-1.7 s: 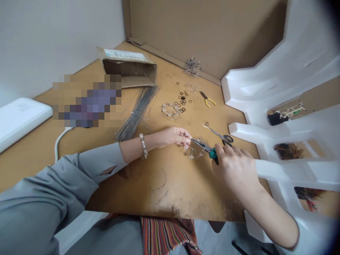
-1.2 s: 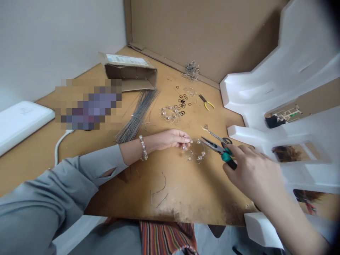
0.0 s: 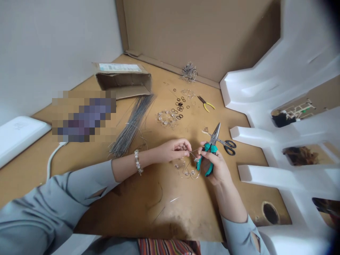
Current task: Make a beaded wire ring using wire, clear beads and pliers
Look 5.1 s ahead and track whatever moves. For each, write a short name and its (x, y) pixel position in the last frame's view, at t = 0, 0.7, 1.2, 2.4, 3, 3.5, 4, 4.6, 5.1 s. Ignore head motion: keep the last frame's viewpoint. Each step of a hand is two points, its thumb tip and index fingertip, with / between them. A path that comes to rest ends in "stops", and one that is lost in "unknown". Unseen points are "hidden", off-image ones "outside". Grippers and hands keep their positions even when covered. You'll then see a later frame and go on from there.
green-handled needle-nose pliers: (210, 147) (209, 152) (209, 159) (205, 157) (214, 150) (211, 151) (215, 160) (214, 170) (213, 170)
beaded wire ring: (187, 165) (184, 156) (184, 155) (182, 163) (185, 158) (184, 157) (184, 159) (183, 165) (184, 165)
left hand: (191, 154)/(190, 152) (187, 151)/(189, 147) (187, 150)/(189, 147) (184, 154)/(186, 156) (192, 150)/(191, 151) (190, 147)/(189, 150) (188, 146)/(187, 153) (190, 156)/(189, 159) (190, 154)/(189, 158)
right hand: (201, 152)/(202, 143) (198, 156)/(199, 148) (196, 162)/(196, 154) (192, 160)/(194, 153) (203, 152)/(206, 145) (199, 155)/(201, 147) (214, 168)/(211, 159) (220, 181)/(213, 171) (219, 181)/(214, 175)

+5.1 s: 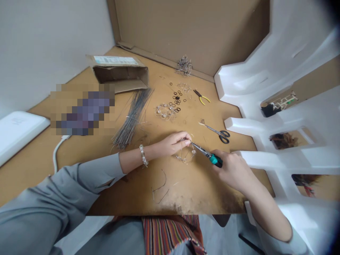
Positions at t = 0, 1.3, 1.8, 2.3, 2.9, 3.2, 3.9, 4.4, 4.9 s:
green-handled needle-nose pliers: (210, 157) (208, 150) (227, 152) stops
left hand: (191, 141)/(189, 145) (190, 145)/(190, 146) (187, 139)/(187, 143) (182, 144)/(185, 144) (190, 145)/(193, 139) (190, 143)/(190, 138) (185, 135)/(187, 138) (185, 141)/(184, 142) (185, 142)/(184, 142)
right hand: (216, 164)/(212, 159) (207, 155)/(209, 147) (194, 152)/(193, 153) (191, 149)/(188, 146) (202, 153)/(198, 151) (199, 154)/(196, 154) (197, 148)/(194, 153) stops

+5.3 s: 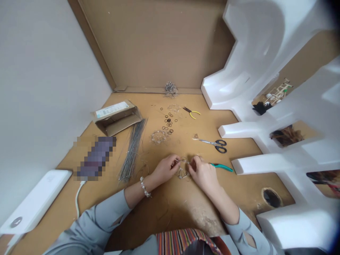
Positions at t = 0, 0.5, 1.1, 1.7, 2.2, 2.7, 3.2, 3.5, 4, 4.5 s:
beaded wire ring: (183, 169) (186, 170) (184, 173) (181, 178) (188, 170) (187, 169) (183, 172) (182, 172) (182, 174) (181, 176)
left hand: (179, 164)/(180, 163) (178, 164)/(178, 157) (177, 163)/(181, 161) (173, 156)/(176, 152) (178, 157)/(184, 158) (181, 165)/(182, 159) (173, 161)/(173, 159) (172, 158)/(174, 159) (176, 162)/(174, 166) (175, 168)/(174, 168)
right hand: (191, 165)/(192, 164) (201, 147)/(198, 148) (187, 163)/(184, 166) (180, 167)/(177, 170) (192, 156)/(188, 160) (191, 158)/(189, 162) (185, 161)/(183, 164) unknown

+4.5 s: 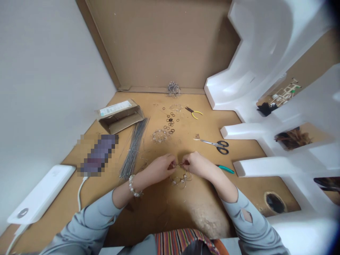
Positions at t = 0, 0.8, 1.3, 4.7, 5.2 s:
short piece of thin wire: hidden hidden hidden (181, 163) (187, 157)
left hand: (175, 168)/(174, 168) (175, 158)/(168, 162) (172, 154)/(166, 159) (178, 169)/(182, 164) (187, 179)/(187, 183)
right hand: (186, 166)/(184, 168) (188, 163)/(190, 165) (186, 165)/(188, 165) outside (195, 178)/(194, 179)

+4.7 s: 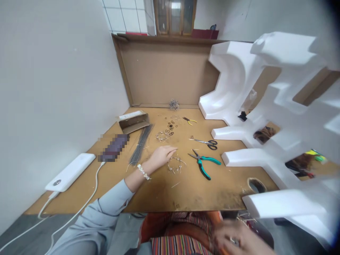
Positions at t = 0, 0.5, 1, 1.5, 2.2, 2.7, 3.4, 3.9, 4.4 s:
green-handled needle-nose pliers: (201, 160) (201, 160) (201, 160) (201, 160) (201, 160) (201, 159) (209, 134) (207, 124) (207, 126)
short piece of thin wire: (177, 149) (181, 141) (185, 131) (187, 125) (187, 125) (186, 124) (184, 125) (187, 129) (188, 131)
left hand: (174, 152)/(177, 151) (180, 155)/(180, 160) (184, 129)/(182, 132) (187, 124)/(184, 127) (187, 124)/(186, 125) (186, 123)/(184, 126) (185, 124)/(182, 126) (187, 127)/(183, 129) (188, 128)/(185, 130)
right hand: (216, 222)/(212, 230) (186, 154)/(185, 158) (185, 131)/(185, 135) (188, 124)/(188, 128) (186, 125)/(186, 119) (203, 176)/(206, 158) (214, 139)/(211, 132) (216, 124)/(213, 119) (218, 124)/(213, 122)

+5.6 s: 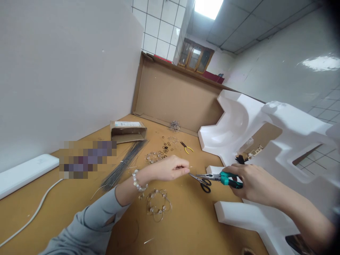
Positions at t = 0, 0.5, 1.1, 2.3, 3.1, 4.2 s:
green-handled needle-nose pliers: (221, 178) (212, 173) (208, 173) (214, 177) (213, 181) (198, 205)
short piece of thin wire: (191, 167) (188, 163) (186, 168) (190, 169) (188, 176) (185, 170)
left hand: (189, 171)/(178, 174) (190, 164)/(179, 168) (191, 166)/(180, 167) (192, 171)/(184, 172) (194, 177)/(186, 176) (181, 170)/(174, 175)
right hand: (238, 182)/(224, 175) (225, 173)/(216, 163) (223, 173)/(213, 164) (223, 179)/(218, 168) (224, 182)/(216, 172) (205, 214)/(202, 208)

